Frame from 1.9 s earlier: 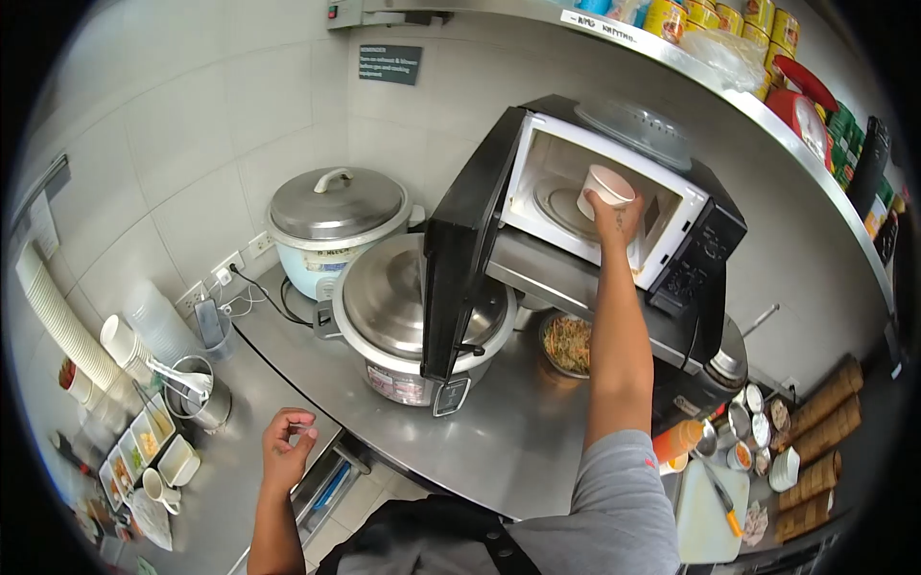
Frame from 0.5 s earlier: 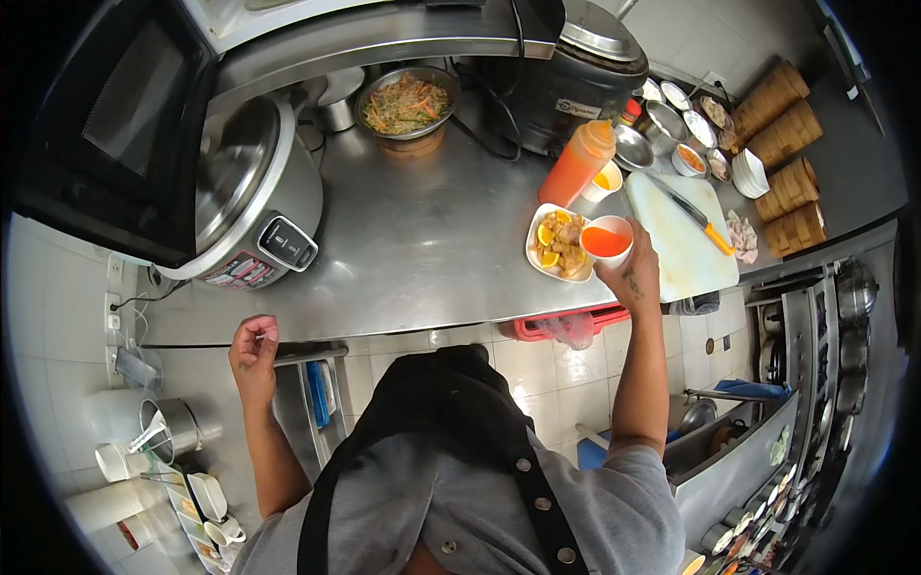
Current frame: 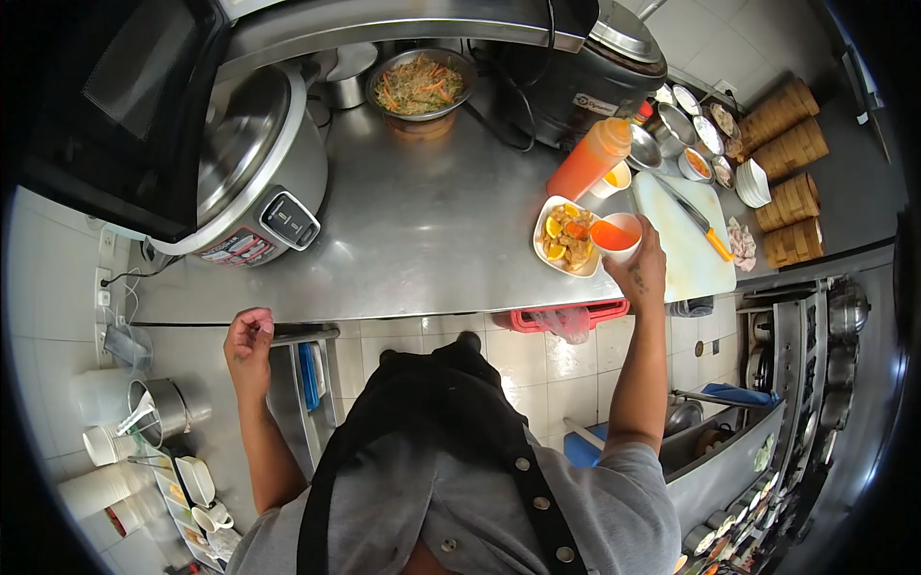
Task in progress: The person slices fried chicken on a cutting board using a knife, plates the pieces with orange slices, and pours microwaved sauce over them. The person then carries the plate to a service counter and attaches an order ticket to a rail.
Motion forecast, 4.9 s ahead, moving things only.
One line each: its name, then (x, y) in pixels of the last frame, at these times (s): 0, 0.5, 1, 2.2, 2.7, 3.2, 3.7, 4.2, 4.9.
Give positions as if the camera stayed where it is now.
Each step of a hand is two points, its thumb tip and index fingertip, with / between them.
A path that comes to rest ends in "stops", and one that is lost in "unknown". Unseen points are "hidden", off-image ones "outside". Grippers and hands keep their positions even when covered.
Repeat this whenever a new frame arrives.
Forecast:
white paper sauce cup: (616, 236) (604, 233) (602, 210) (596, 207) (616, 244) (595, 236) (622, 241) (615, 209) (619, 195)
right hand: (612, 259)/(641, 215) (603, 257)/(629, 210) (599, 235)/(627, 190) (596, 230)/(621, 185) (617, 270)/(638, 221) (600, 264)/(619, 212) (624, 269)/(644, 217) (627, 235)/(637, 182) (635, 221)/(637, 170)

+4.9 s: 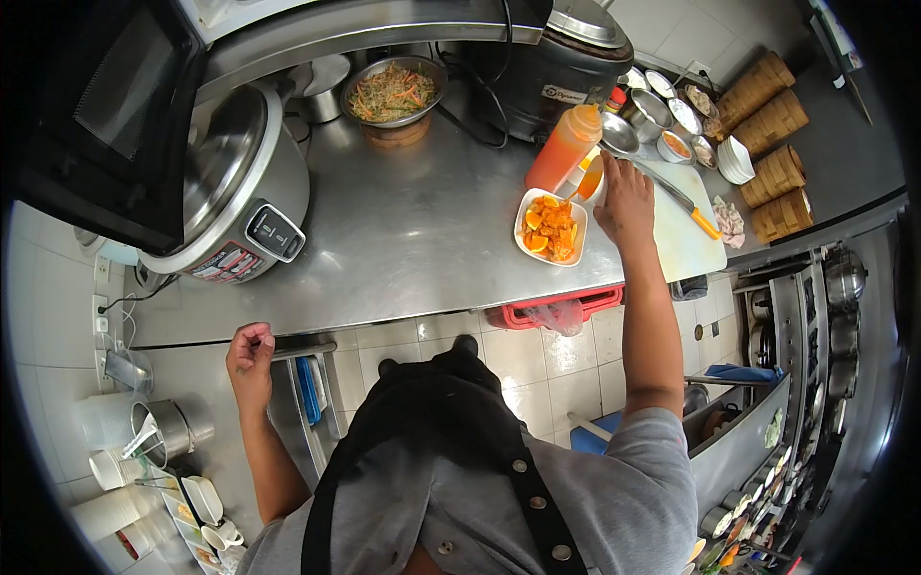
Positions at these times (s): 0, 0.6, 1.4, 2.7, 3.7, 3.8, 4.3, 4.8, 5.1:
white paper sauce cup: (593, 180) (611, 202) (564, 177) (594, 214) (588, 220) (593, 221) (472, 198) (453, 153) (453, 153)
left hand: (269, 336)/(266, 330) (270, 340)/(265, 333) (264, 353)/(259, 344) (252, 351)/(249, 344) (223, 370)/(221, 363) (227, 370)/(224, 363) (238, 388)/(232, 381) (342, 488)/(333, 485) (399, 507)/(386, 506)
right hand: (612, 204)/(609, 152) (632, 223)/(619, 171) (585, 180)/(558, 142) (604, 222)/(587, 186) (588, 246)/(586, 199) (584, 245)/(599, 201) (452, 219)/(481, 189) (563, 226)/(585, 212) (575, 249)/(561, 250)

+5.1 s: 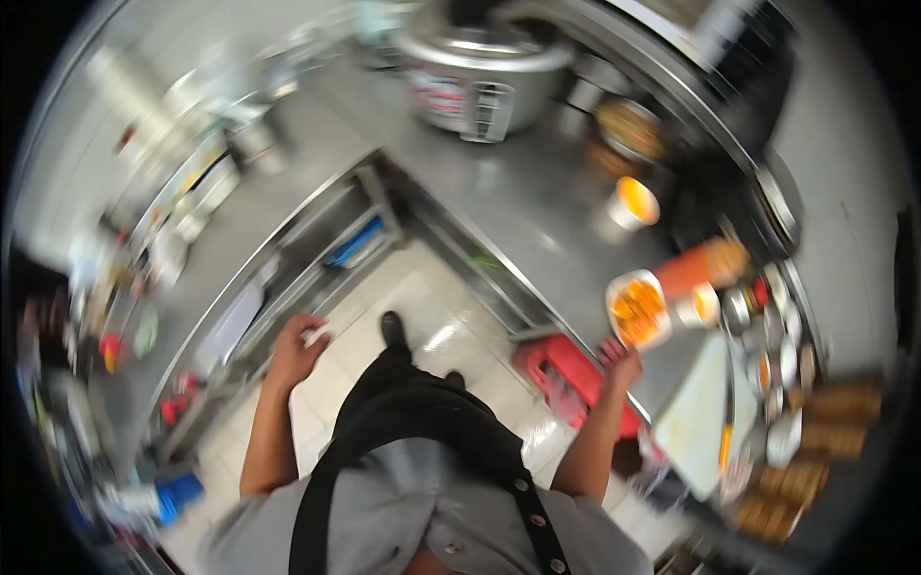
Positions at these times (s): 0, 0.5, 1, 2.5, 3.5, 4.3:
white plate of fried chicken and orange slices: (638, 309) (461, 323) (222, 323) (79, 317) (75, 308) (75, 308)

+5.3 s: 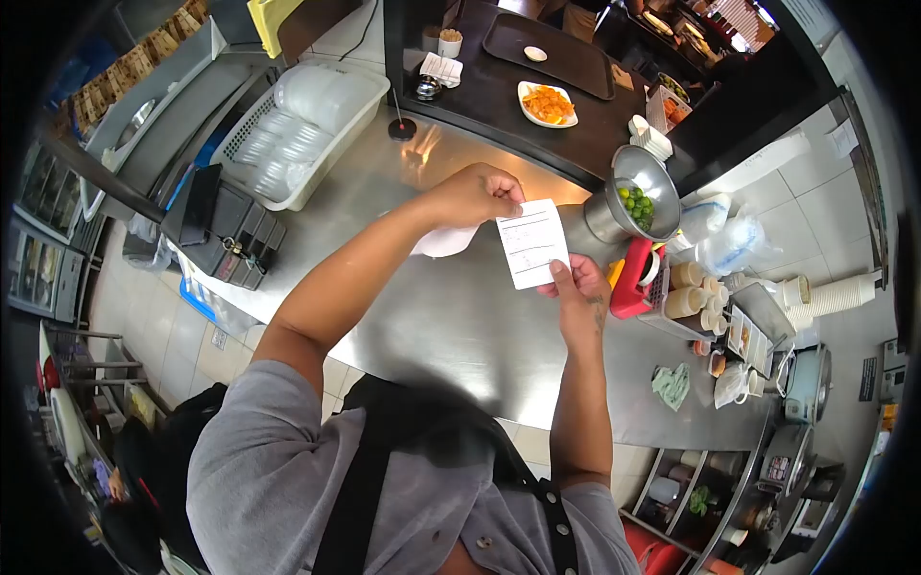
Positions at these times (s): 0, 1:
white printed order ticket: (532, 243) (847, 183)
curled white order ticket: (445, 240) (490, 323)
left hand: (520, 213)/(520, 214) (530, 258)/(524, 258)
right hand: (557, 261)/(555, 260) (845, 200)/(842, 200)

